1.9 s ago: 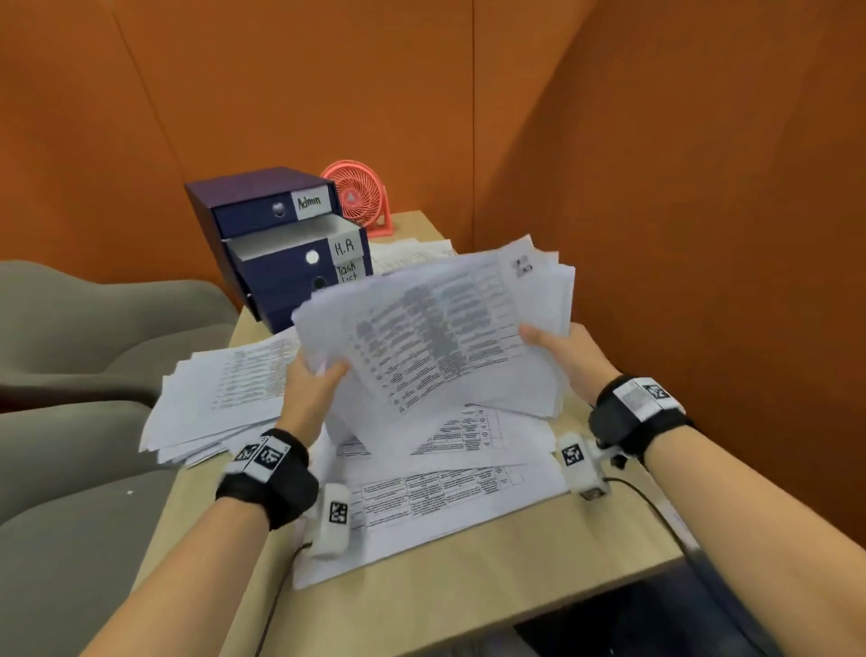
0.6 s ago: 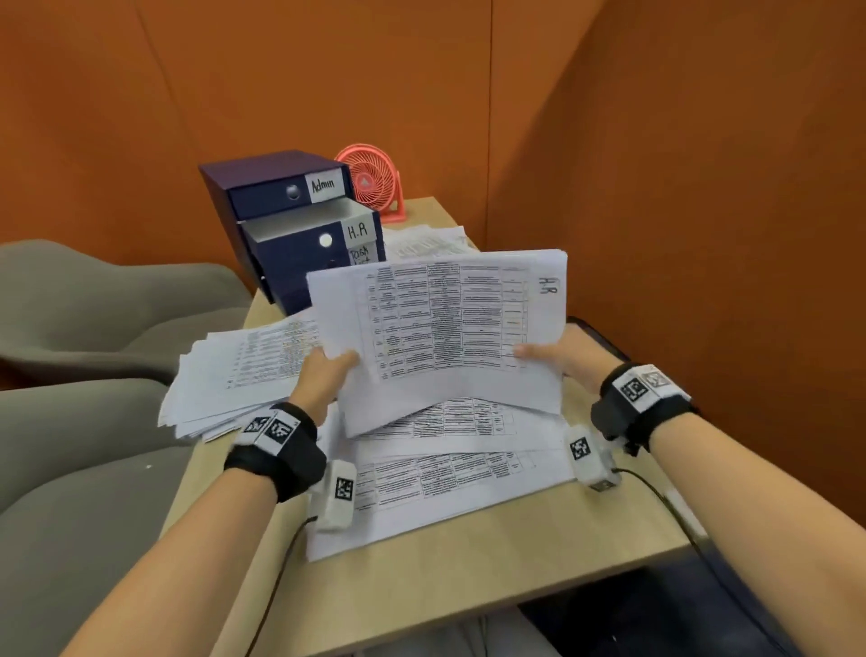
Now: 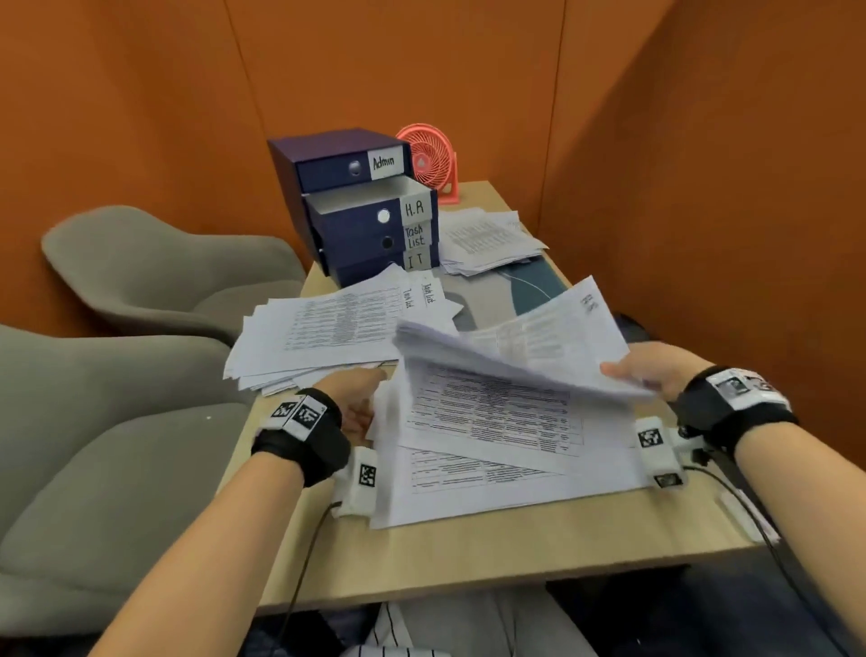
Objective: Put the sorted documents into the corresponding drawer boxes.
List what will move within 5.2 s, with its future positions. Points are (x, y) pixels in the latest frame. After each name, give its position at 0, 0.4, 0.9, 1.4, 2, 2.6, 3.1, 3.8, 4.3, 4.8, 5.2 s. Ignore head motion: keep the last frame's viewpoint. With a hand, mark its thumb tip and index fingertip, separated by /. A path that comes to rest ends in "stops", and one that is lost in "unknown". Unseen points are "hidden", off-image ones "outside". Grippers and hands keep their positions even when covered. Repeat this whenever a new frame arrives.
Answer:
stack of papers marked H.R: (511, 373) (531, 401) (526, 406) (514, 330) (512, 318) (511, 299) (502, 318) (506, 320) (511, 321) (499, 234) (487, 262)
left hand: (393, 378)/(380, 401) (425, 383)/(407, 388) (443, 399)/(427, 379) (426, 316)/(398, 260) (401, 314)/(401, 302) (396, 275)/(400, 259) (394, 301)/(392, 273) (407, 301)/(410, 292) (398, 276)/(390, 255) (446, 212)/(443, 209) (427, 250)/(434, 233)
right hand: (600, 369)/(603, 372) (627, 410)/(636, 403) (622, 407)/(645, 403) (622, 336)/(631, 340) (599, 302)/(596, 293) (607, 274)/(595, 266) (615, 269)/(615, 236) (595, 299)/(589, 281) (591, 309)/(590, 304) (584, 195)/(622, 177) (522, 281)/(526, 259)

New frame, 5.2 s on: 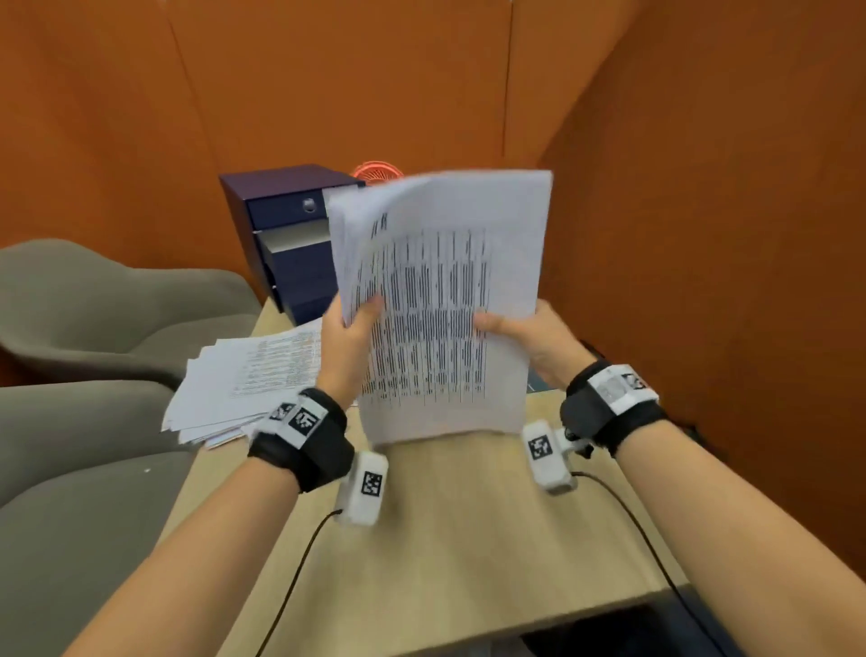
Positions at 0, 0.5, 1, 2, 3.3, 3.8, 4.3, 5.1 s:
stack of papers marked H.R: (440, 305) (422, 309) (370, 218) (309, 232) hidden hidden hidden hidden
thin stack of papers marked Task list: (250, 373) (250, 373) (250, 373) (250, 373) (291, 276) (265, 318) (214, 296) (337, 394)
thick stack of papers marked Task list: hidden hidden hidden hidden (285, 445) (265, 491) (300, 486) (361, 512)
left hand: (378, 294)/(385, 277) (373, 343)/(381, 336) (343, 257)/(345, 250) (248, 222)/(258, 219) (227, 334)/(209, 364) (199, 402)/(204, 396) (216, 375)/(228, 367) (279, 424)/(290, 414)
right hand: (475, 323)/(478, 300) (454, 351)/(452, 325) (429, 259)/(428, 251) (358, 220)/(364, 219) (377, 324)/(403, 330) (379, 373)/(375, 368) (418, 343)/(414, 335) (465, 386)/(484, 393)

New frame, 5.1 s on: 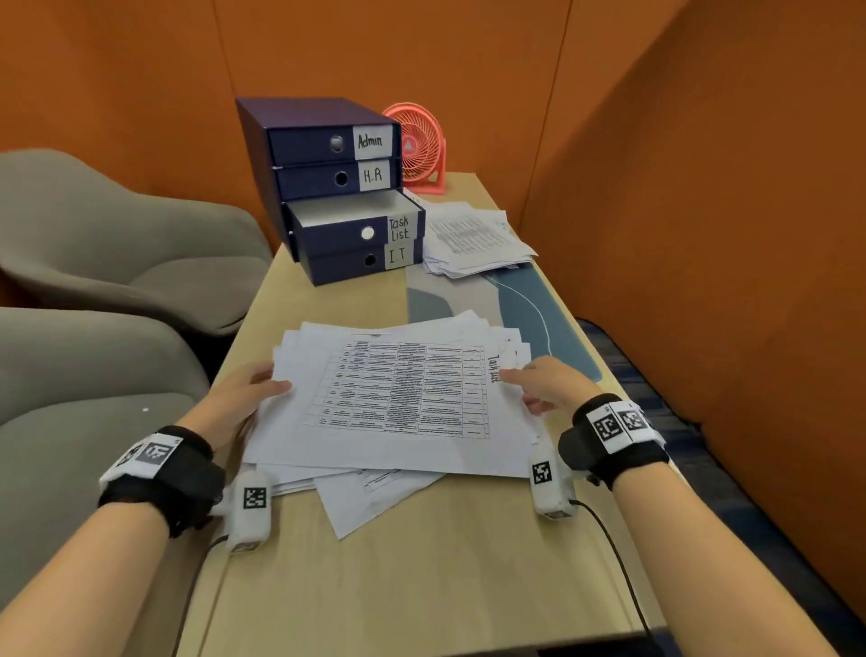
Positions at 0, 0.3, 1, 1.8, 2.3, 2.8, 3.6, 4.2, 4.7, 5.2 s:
thin stack of papers marked Task list: (399, 396) (385, 394) (391, 257) (406, 391) (391, 374) (395, 319) (397, 265) (341, 163) (359, 174) (334, 205)
thick stack of papers marked Task list: (372, 490) (359, 488) (408, 421) stops
left hand: (290, 387)/(303, 378) (286, 382)/(295, 367) (242, 267)/(243, 224) (315, 390)/(276, 372) (290, 367)/(285, 364) (258, 275)/(264, 269) (258, 250)/(264, 247) (298, 216)/(294, 207) (342, 149)/(349, 182) (312, 253)/(307, 262)
right hand: (496, 369)/(515, 379) (464, 399)/(451, 379) (502, 283)/(490, 253) (493, 400)/(502, 382) (470, 369)/(463, 345) (485, 295)/(479, 270) (481, 276)/(479, 248) (459, 146)/(473, 112) (412, 149)/(391, 148) (381, 213)/(374, 202)

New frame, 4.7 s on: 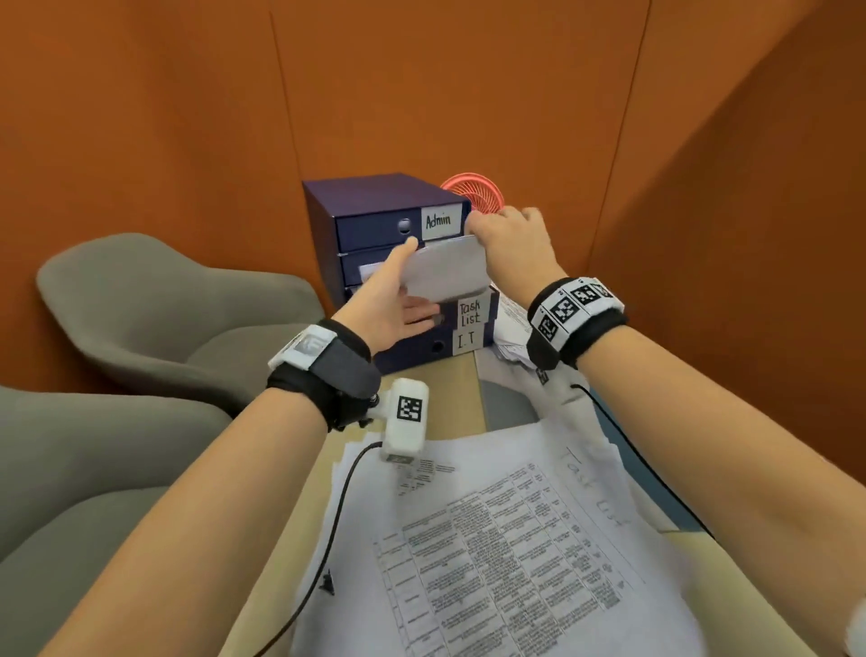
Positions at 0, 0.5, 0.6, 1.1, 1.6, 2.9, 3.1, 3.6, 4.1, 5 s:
thin stack of papers marked Task list: (440, 271) (402, 291) (412, 298) stops
thick stack of papers marked Task list: (494, 555) (494, 555) (494, 555) (479, 540) (472, 542) (480, 567) (471, 568) (466, 533) (510, 396) (490, 437)
left hand: (422, 246)/(427, 278) (379, 350)/(372, 357) (364, 382)/(348, 392) (375, 516)/(350, 519) (354, 530)/(337, 490) (354, 505)/(342, 501) (341, 492)/(336, 512) (370, 528)/(360, 514) (351, 449)/(346, 404) (340, 446)/(349, 424)
right hand: (499, 238)/(473, 238) (453, 299)/(444, 285) (473, 309)/(472, 302) (585, 499)/(614, 498) (606, 531)/(627, 485) (622, 537)/(663, 543) (624, 545)/(657, 553) (615, 571)/(631, 578) (680, 461)/(660, 408) (637, 464)/(630, 440)

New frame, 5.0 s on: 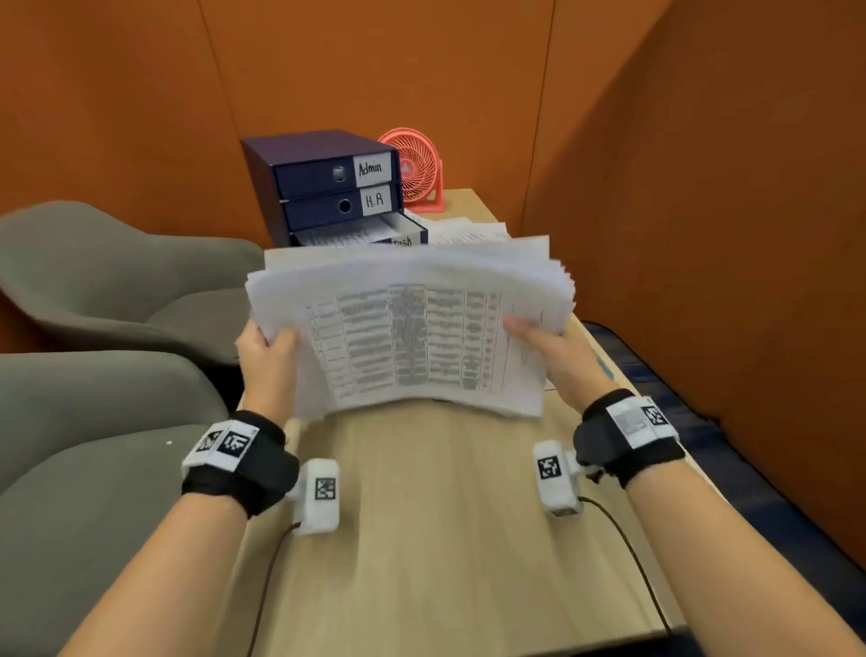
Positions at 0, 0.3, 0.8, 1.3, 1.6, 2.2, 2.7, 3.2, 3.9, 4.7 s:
thick stack of papers marked Task list: (413, 332) (409, 342) (416, 350) (419, 331) (424, 344) (444, 242) (438, 277) (430, 264) (471, 363) (459, 379)
left hand: (289, 334)/(295, 315) (299, 343)/(299, 318) (309, 341)/(314, 338) (288, 326)/(288, 311) (311, 315)/(265, 285) (362, 210)/(371, 200) (354, 224)/(355, 231) (347, 210)/(354, 205) (367, 385)/(375, 397) (377, 311)/(379, 320)
right hand: (502, 321)/(501, 308) (497, 344)/(491, 329) (496, 337)/(495, 319) (512, 316)/(510, 295) (497, 345)/(499, 328) (504, 251)/(503, 236) (480, 253)/(487, 239) (469, 254)/(478, 235) (505, 374)/(500, 373) (494, 393)/(490, 382)

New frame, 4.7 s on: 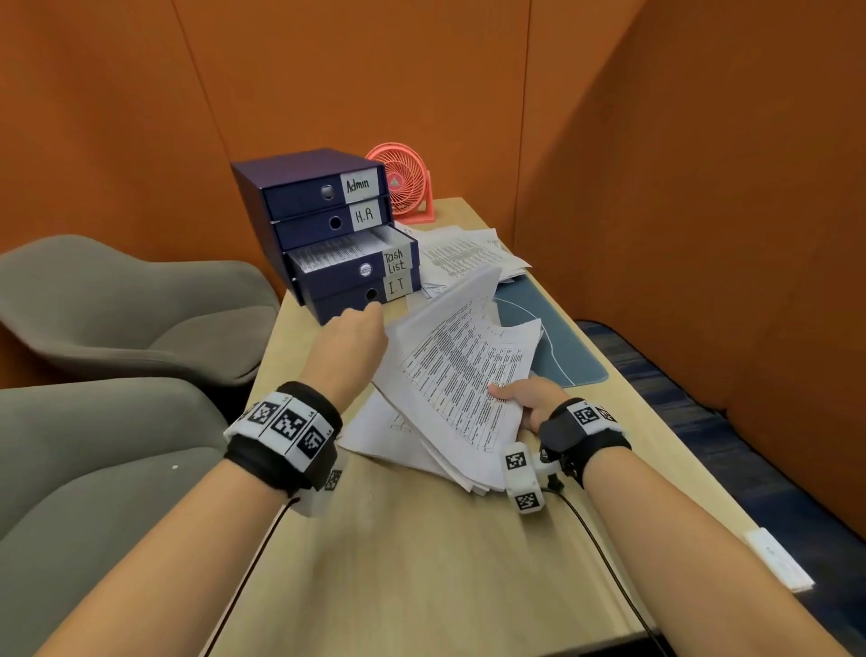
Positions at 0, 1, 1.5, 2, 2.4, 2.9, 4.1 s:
thick stack of papers marked Task list: (453, 386) (442, 396) (444, 397) (445, 398) (445, 395) (411, 257) (374, 286)
single sheet marked Task list: hidden (370, 243) (414, 325) (445, 384) (448, 385) (411, 257) (374, 286)
left hand: (368, 324)/(370, 333) (268, 165)/(277, 161) unknown

